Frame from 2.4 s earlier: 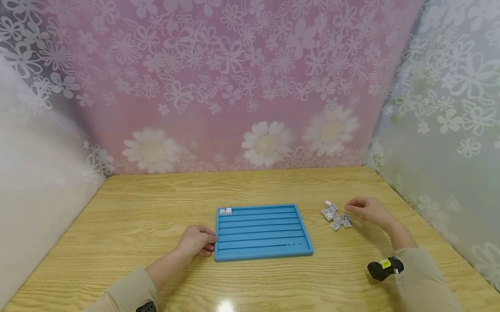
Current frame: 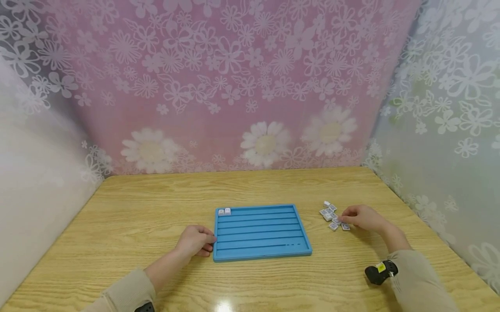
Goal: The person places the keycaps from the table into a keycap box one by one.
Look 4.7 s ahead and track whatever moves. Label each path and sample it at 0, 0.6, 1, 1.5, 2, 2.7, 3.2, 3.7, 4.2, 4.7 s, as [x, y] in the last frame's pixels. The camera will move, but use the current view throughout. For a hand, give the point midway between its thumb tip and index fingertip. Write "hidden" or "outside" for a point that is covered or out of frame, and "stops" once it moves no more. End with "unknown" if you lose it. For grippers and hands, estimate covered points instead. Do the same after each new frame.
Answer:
white keycap: [342, 219] [343, 219] [343, 219] [345, 218] [343, 208] [325, 207] [309, 208] [288, 211] [270, 212] [259, 211]
right hand: [343, 219] [344, 219] [345, 220] [348, 216] [344, 207] [325, 205] [310, 208] [288, 210] [273, 213] [262, 211]

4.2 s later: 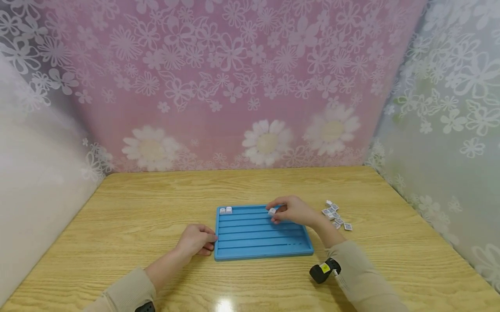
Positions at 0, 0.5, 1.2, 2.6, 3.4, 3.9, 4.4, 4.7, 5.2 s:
white keycap: [272, 211] [261, 210] [248, 205] [240, 209] [240, 209] [239, 208] [236, 209] stops
right hand: [275, 212] [264, 211] [252, 205] [243, 209] [244, 209] [243, 209] stops

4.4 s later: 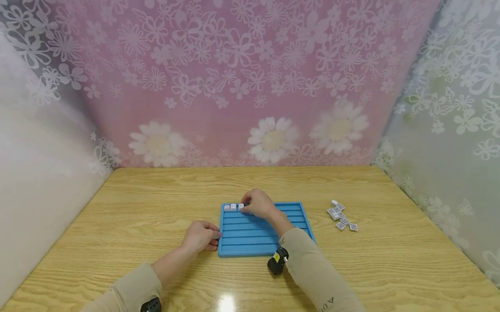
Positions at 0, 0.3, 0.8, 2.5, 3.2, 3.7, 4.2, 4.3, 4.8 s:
right hand: [246, 207] [245, 207] [245, 207] [346, 206] [357, 225] [354, 228] [356, 228] [357, 228] [357, 223]

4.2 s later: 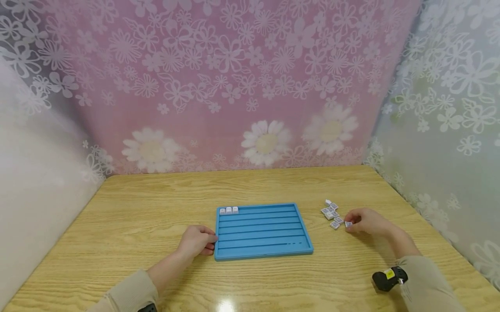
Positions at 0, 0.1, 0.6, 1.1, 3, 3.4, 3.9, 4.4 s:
white keycap: [348, 224] [349, 224] [350, 219] [341, 214] [287, 211] [280, 210] [270, 208] [262, 206]
right hand: [348, 226] [349, 226] [350, 221] [340, 212] [289, 211] [282, 210] [272, 207] [265, 204]

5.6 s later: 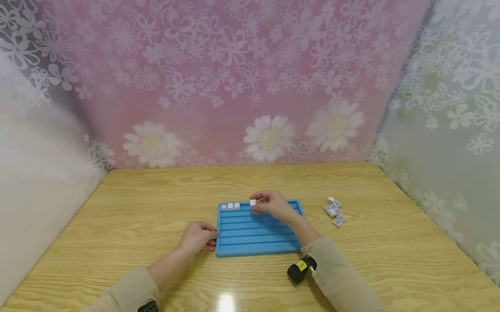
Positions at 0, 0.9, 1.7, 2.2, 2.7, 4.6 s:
white keycap: [253, 203] [246, 200] [247, 204] [247, 205] [246, 206] [243, 206]

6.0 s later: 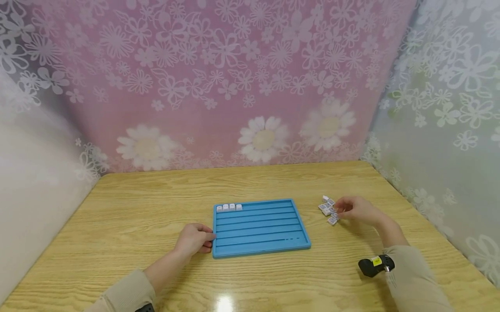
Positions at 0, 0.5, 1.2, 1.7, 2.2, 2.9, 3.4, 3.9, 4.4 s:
white keycap: [336, 217] [335, 217] [340, 213] [338, 207] [319, 201] [296, 201] [282, 199] [277, 197] [265, 196]
right hand: [339, 212] [338, 217] [339, 214] [338, 205] [320, 199] [297, 200] [284, 197] [278, 197] [267, 195]

